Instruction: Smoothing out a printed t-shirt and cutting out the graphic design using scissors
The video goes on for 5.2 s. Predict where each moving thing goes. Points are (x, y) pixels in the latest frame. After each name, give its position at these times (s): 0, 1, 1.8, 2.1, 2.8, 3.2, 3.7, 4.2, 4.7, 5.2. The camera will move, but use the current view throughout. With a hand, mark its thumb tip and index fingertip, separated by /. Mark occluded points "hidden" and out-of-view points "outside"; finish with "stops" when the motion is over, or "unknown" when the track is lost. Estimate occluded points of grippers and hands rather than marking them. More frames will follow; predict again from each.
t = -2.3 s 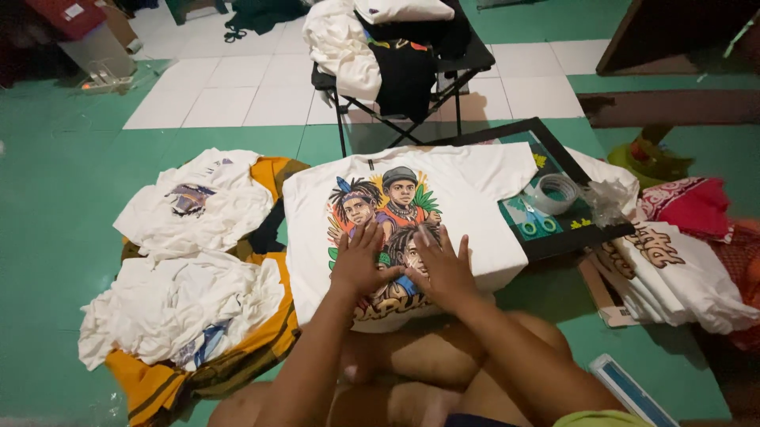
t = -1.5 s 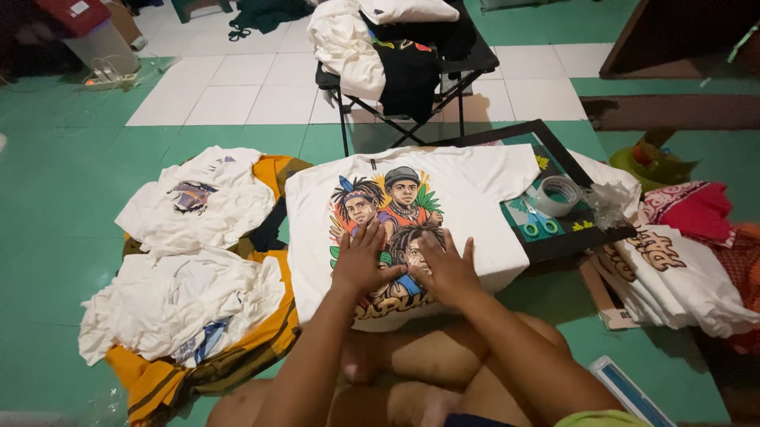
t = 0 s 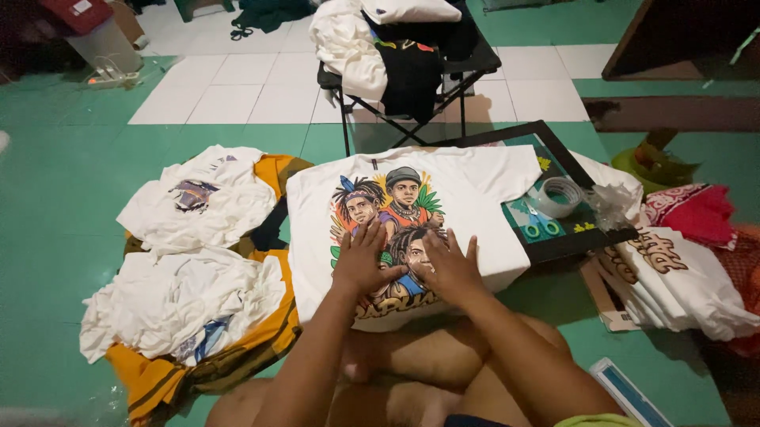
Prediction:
right hand: (412, 267)/(425, 239) (413, 264)/(427, 230) (418, 264)/(428, 233) (417, 268)/(428, 239) (417, 263)/(428, 232) (420, 266)/(433, 230) (419, 263)/(431, 234) (419, 266)/(431, 238) (420, 265)/(433, 237) (422, 262)/(441, 225)

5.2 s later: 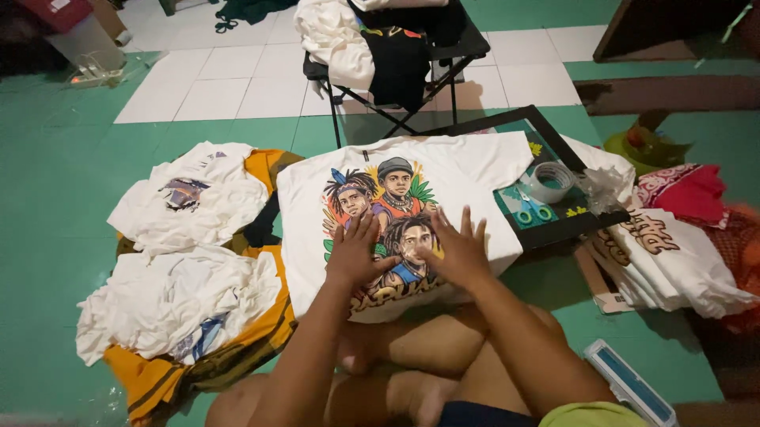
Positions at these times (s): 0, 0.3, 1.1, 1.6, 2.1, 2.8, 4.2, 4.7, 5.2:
left hand: (400, 262)/(377, 220) (405, 262)/(378, 220) (347, 276)/(331, 255) (335, 277)/(330, 255) (317, 282)/(313, 260) stops
right hand: (416, 251)/(434, 214) (463, 230)/(486, 191) (431, 275)/(444, 236) (428, 279)/(442, 238) (422, 260)/(441, 226) (320, 310)/(331, 265) (335, 303)/(348, 261) (341, 307)/(351, 269) (347, 301)/(361, 260)

